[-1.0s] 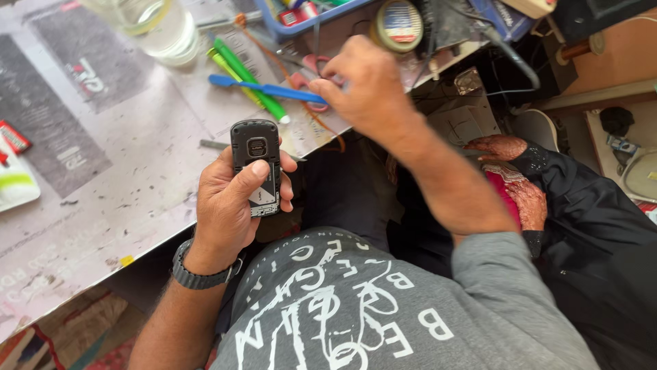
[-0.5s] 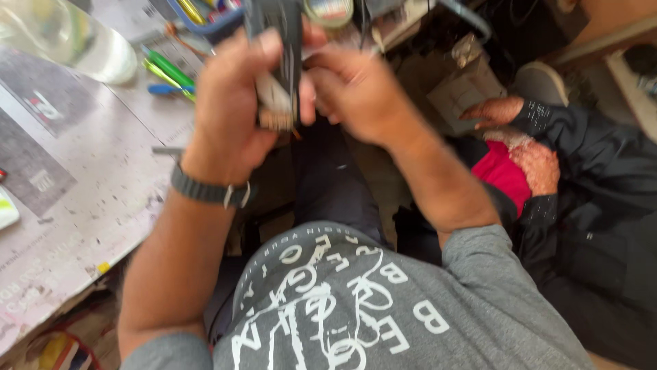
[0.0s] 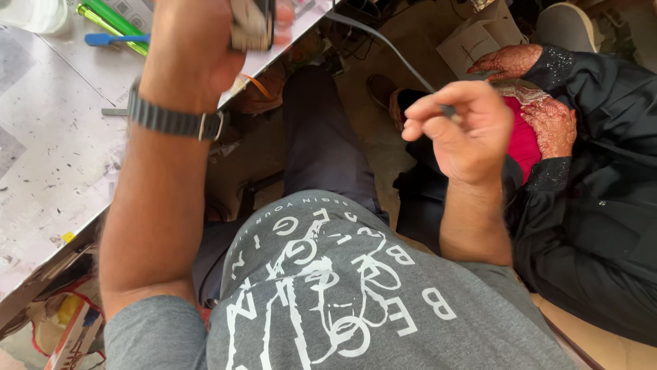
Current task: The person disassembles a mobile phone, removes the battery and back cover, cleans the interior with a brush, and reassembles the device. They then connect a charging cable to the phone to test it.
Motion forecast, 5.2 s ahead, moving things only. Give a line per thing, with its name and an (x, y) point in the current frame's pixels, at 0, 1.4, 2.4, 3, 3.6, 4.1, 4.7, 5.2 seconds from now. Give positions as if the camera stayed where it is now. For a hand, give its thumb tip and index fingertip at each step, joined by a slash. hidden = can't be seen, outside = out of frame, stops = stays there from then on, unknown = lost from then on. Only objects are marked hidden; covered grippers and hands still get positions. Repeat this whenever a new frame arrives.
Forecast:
dark blue keypad mobile phone: (253, 18) (312, 65) (291, 59) (280, 61) (284, 66) (308, 105) (359, 51) (363, 28)
black charging cable: (398, 56) (324, 137) (315, 137) (313, 141) (312, 141) (340, 162) (337, 137) (332, 129)
left hand: outside (294, 58)/(297, 30) (288, 58)/(247, 20) (288, 68)/(221, 36) (291, 74)/(228, 34) (323, 120)/(293, 74) (52, 147)/(47, 155) (27, 162)/(38, 178)
right hand: (437, 122)/(447, 97) (352, 118)/(358, 104) (344, 110)/(346, 107) (342, 108)/(342, 104) (338, 115)/(340, 108) (346, 106)/(319, 108) (396, 65)/(357, 60) (393, 42)/(345, 55)

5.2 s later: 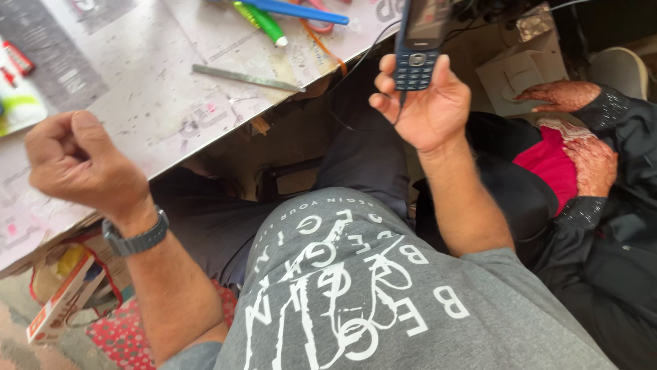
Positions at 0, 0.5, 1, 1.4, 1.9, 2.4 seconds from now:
dark blue keypad mobile phone: (422, 39) (413, 41) (411, 41) (410, 46) (408, 53) (408, 53)
left hand: (81, 107)/(87, 124) (95, 120)/(98, 130) (94, 118)/(96, 128) (92, 115)/(96, 127) (88, 119)/(99, 128) (90, 120)/(100, 128)

